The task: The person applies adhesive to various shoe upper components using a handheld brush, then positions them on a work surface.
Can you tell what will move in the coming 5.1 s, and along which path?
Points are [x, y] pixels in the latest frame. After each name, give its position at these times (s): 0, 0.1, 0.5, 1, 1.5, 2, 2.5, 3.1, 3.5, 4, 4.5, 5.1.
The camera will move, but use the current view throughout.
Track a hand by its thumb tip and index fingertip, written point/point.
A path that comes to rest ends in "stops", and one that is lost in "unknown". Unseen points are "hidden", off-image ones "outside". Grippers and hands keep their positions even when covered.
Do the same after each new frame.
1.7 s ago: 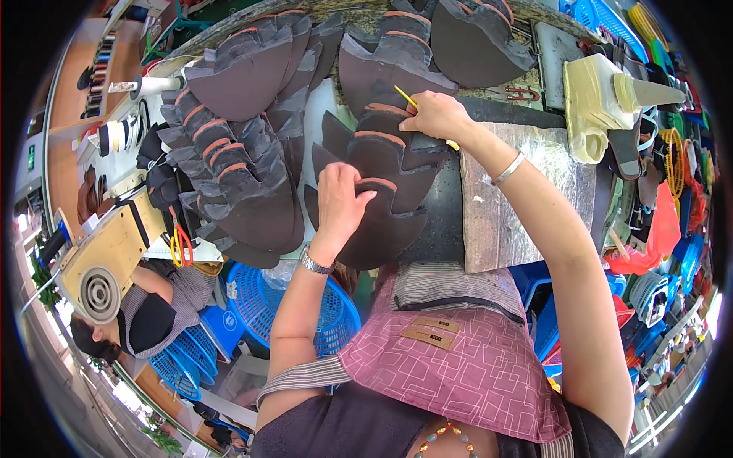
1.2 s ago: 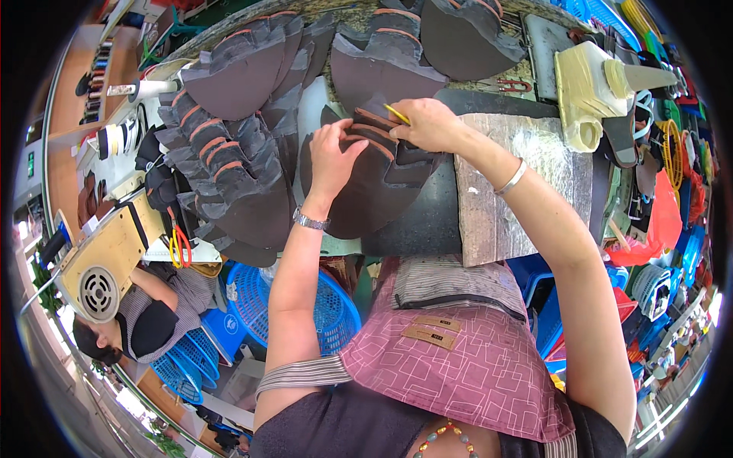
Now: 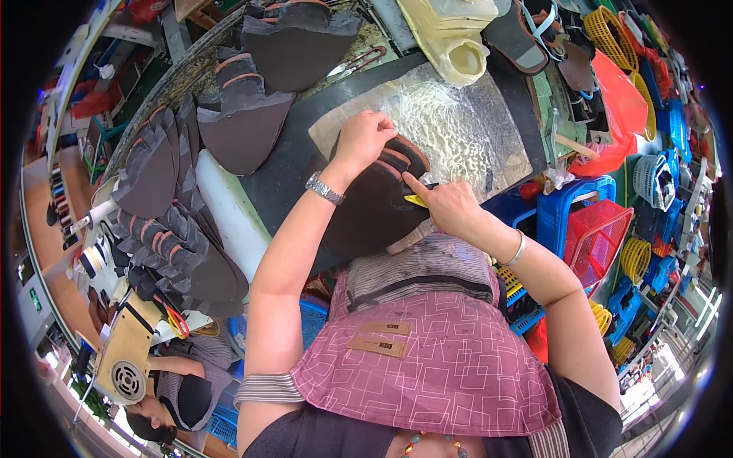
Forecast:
yellow glue brush: [421, 203] [419, 202] [414, 202] [413, 198] [444, 170] [430, 173] [506, 115] [498, 110] [508, 95] [486, 52] [397, 107] [444, 134]
dark brown shoe upper: [366, 212] [366, 212] [368, 212] [360, 205] [370, 207] [373, 203] [365, 208] [379, 204] [387, 212] [390, 176] [382, 169] [382, 169]
dark brown shoe upper: [392, 166] [392, 164] [399, 168] [386, 161] [391, 170] [399, 174] [394, 177] [399, 163] [420, 185] [405, 132] [365, 154] [365, 154]
dark brown shoe upper: [407, 153] [408, 152] [416, 159] [405, 150] [403, 150] [407, 161] [404, 142] [399, 138] [422, 172] [414, 117] [402, 118] [402, 118]
left hand: [392, 132]/[389, 129] [391, 133]/[388, 129] [393, 143]/[392, 142] [283, 153]/[281, 154] [377, 166]/[362, 155] [390, 147]/[388, 130] [392, 136]/[383, 126] [390, 172]/[383, 164] [401, 196]/[396, 181] [391, 125]/[387, 104] [411, 201]/[404, 165] [413, 201]/[406, 166]
right hand: [434, 203]/[409, 173] [433, 203]/[409, 173] [428, 203]/[408, 173] [425, 204]/[407, 172] [424, 163]/[429, 163] [423, 175]/[423, 164] [513, 104]/[505, 98] [513, 98]/[503, 106] [519, 88]/[511, 94] [493, 51]/[490, 54] [391, 116]/[398, 99] [427, 131]/[442, 123]

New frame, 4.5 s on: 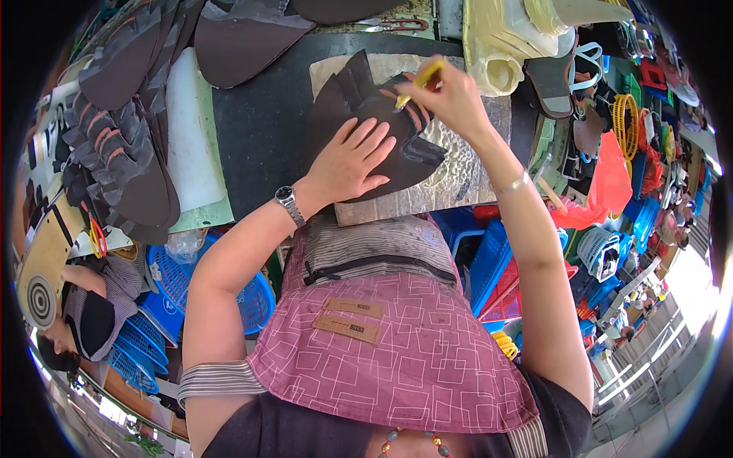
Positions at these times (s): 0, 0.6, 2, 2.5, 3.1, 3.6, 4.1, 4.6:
yellow glue brush: [418, 84] [447, 130] [448, 174] [474, 53] [481, 141] [535, 122] [506, 82] [450, 131]
dark brown shoe upper: [366, 137] [366, 137] [366, 137] [360, 137] [421, 168] [117, 95] stops
left hand: [384, 180]/[394, 142] [386, 180]/[396, 143] [376, 203]/[383, 165] [335, 180]/[349, 146] [411, 144]/[415, 134] [160, 91]/[154, 57] [377, 195]/[400, 159] [377, 192]/[398, 156]
right hand: [409, 89]/[421, 76] [432, 120]/[449, 119] [430, 170]/[445, 161] [474, 55]/[469, 52] [481, 144]/[487, 143] [544, 128]/[537, 122] [517, 76]/[509, 76] [434, 127]/[449, 122]

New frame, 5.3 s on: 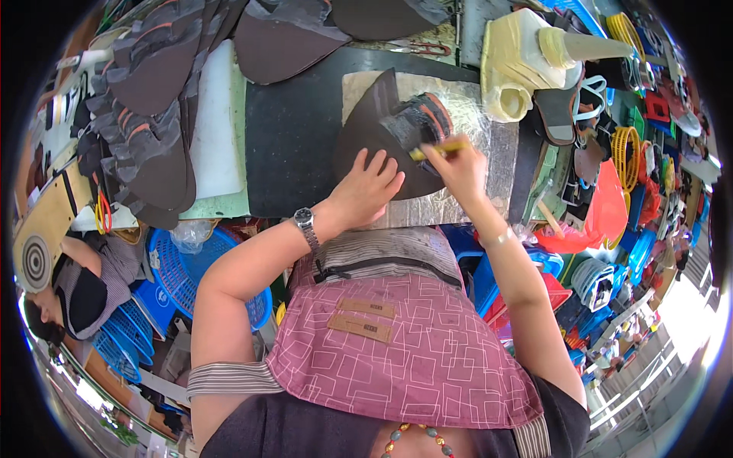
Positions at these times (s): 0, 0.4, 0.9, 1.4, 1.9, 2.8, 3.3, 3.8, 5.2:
yellow glue brush: [438, 149] [468, 173] [436, 127] [522, 103] [477, 162] [468, 105] [463, 132] [529, 104] [495, 166]
dark brown shoe upper: [387, 137] [387, 137] [387, 137] [444, 175] [434, 167] [151, 87] stops
dark brown shoe upper: [438, 112] [438, 112] [438, 112] [438, 112] [438, 112] [438, 112] [438, 112] [438, 112] [388, 27]
left hand: [380, 202]/[401, 175] [381, 204]/[399, 175] [388, 193]/[403, 171] [433, 160]/[433, 150] [420, 153]/[419, 145] [384, 184]/[410, 156] [380, 189]/[408, 158] [391, 184]/[409, 166] [353, 59]/[370, 41]
right hand: [420, 148]/[438, 143] [450, 171]/[461, 166] [432, 124]/[446, 118] [533, 106]/[530, 107] [474, 152]/[486, 161] [482, 94]/[480, 96] [455, 136]/[466, 125] [533, 102]/[529, 104] [508, 159]/[505, 162]

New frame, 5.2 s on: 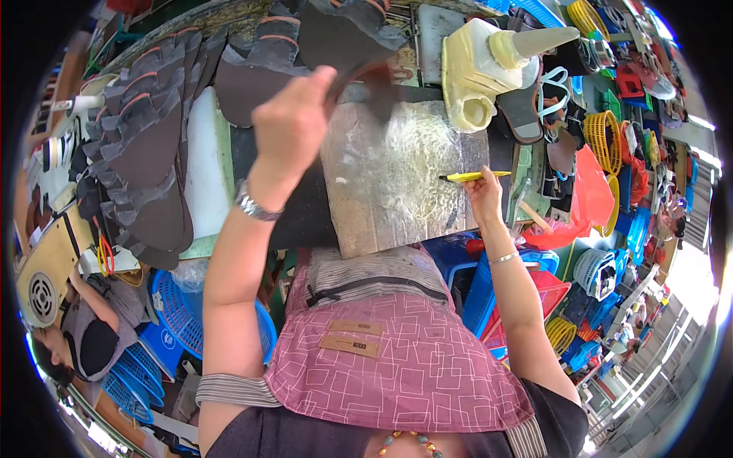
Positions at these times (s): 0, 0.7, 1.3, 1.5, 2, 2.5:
yellow glue brush: [473, 176] [410, 142] [471, 133] [459, 156] [485, 102] [479, 105]
dark brown shoe upper: [349, 63] [356, 170] [152, 183] [164, 157] stops
conical glue pot cap: [531, 44] [531, 44] [531, 44] [531, 44] [531, 44] [544, 73]
left hand: [322, 97]/[335, 79] [333, 163]/[327, 154] [206, 179]/[198, 150] [345, 219]/[355, 186] [346, 152]/[336, 150] [457, 80]/[496, 39]
right hand: [484, 167]/[482, 170] [405, 137]/[416, 138] [481, 141]/[480, 131] [471, 162]/[463, 148] [491, 101]/[502, 95] [526, 70]/[523, 67]

